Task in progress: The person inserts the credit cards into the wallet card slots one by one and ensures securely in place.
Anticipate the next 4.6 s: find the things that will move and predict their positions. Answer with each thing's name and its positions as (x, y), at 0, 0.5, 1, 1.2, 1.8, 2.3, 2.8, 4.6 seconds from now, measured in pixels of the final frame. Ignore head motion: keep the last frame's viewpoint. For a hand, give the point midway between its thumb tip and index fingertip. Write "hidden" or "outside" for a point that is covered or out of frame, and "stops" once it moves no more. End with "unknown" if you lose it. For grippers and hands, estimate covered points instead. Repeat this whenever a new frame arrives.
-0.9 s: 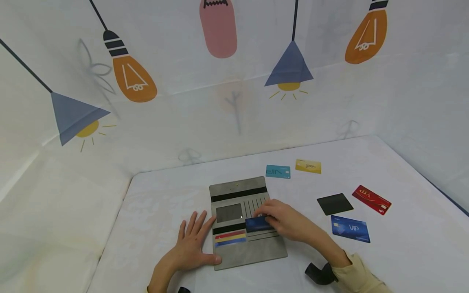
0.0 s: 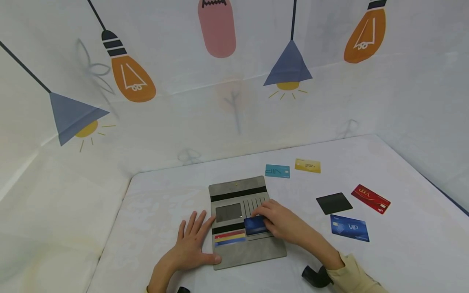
right hand: (259, 222) (259, 222) (260, 222) (260, 223) (255, 238) (257, 244) (257, 246) (262, 251)

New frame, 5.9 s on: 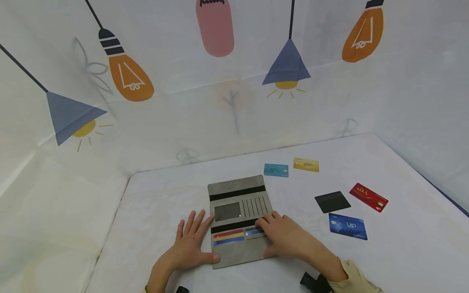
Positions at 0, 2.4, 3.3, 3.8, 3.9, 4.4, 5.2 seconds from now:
red VIP card: (369, 197) hidden (317, 195) (294, 204) (286, 209) (268, 221) (260, 231)

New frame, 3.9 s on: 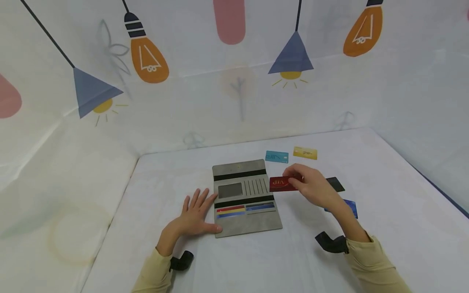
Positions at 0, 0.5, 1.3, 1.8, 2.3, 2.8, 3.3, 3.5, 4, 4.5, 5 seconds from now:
red VIP card: (285, 184) (268, 194) (260, 204) (260, 204) (259, 204) (259, 205) (258, 205) (259, 205) (258, 207) stops
right hand: (289, 179) (270, 191) (263, 199) (262, 202) (260, 207) (258, 213) (258, 215) (258, 215) (258, 217) stops

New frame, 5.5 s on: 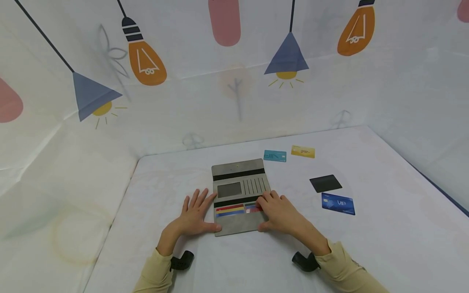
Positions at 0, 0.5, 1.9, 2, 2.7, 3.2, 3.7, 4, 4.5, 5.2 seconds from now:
black credit card: (325, 183) (325, 183) (325, 183) (324, 183) (327, 185) (328, 185) (306, 178) (286, 180) (264, 184) (260, 187)
right hand: (259, 222) (259, 222) (315, 185) (320, 185) (333, 187) (334, 182) (315, 180) (295, 184) (274, 187) (270, 193)

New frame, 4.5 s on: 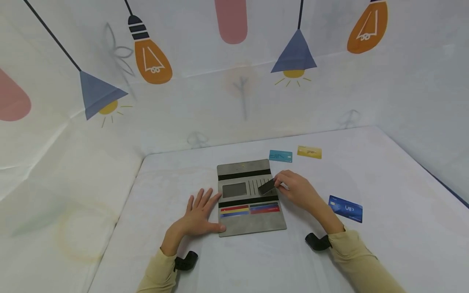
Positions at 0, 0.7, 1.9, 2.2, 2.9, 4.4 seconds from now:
right hand: (279, 188) (275, 194) (273, 199) (275, 195) (269, 192) (270, 189)

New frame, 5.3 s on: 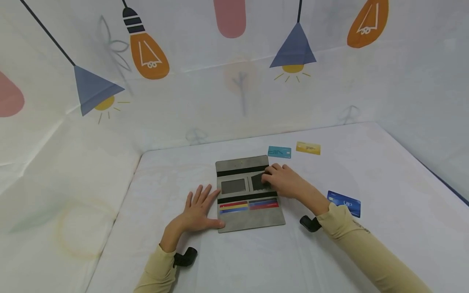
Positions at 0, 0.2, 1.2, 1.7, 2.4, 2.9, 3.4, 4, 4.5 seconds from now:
right hand: (269, 186) (269, 186) (254, 189) (257, 185) (253, 185) (252, 185) (273, 176) (282, 166) (282, 156)

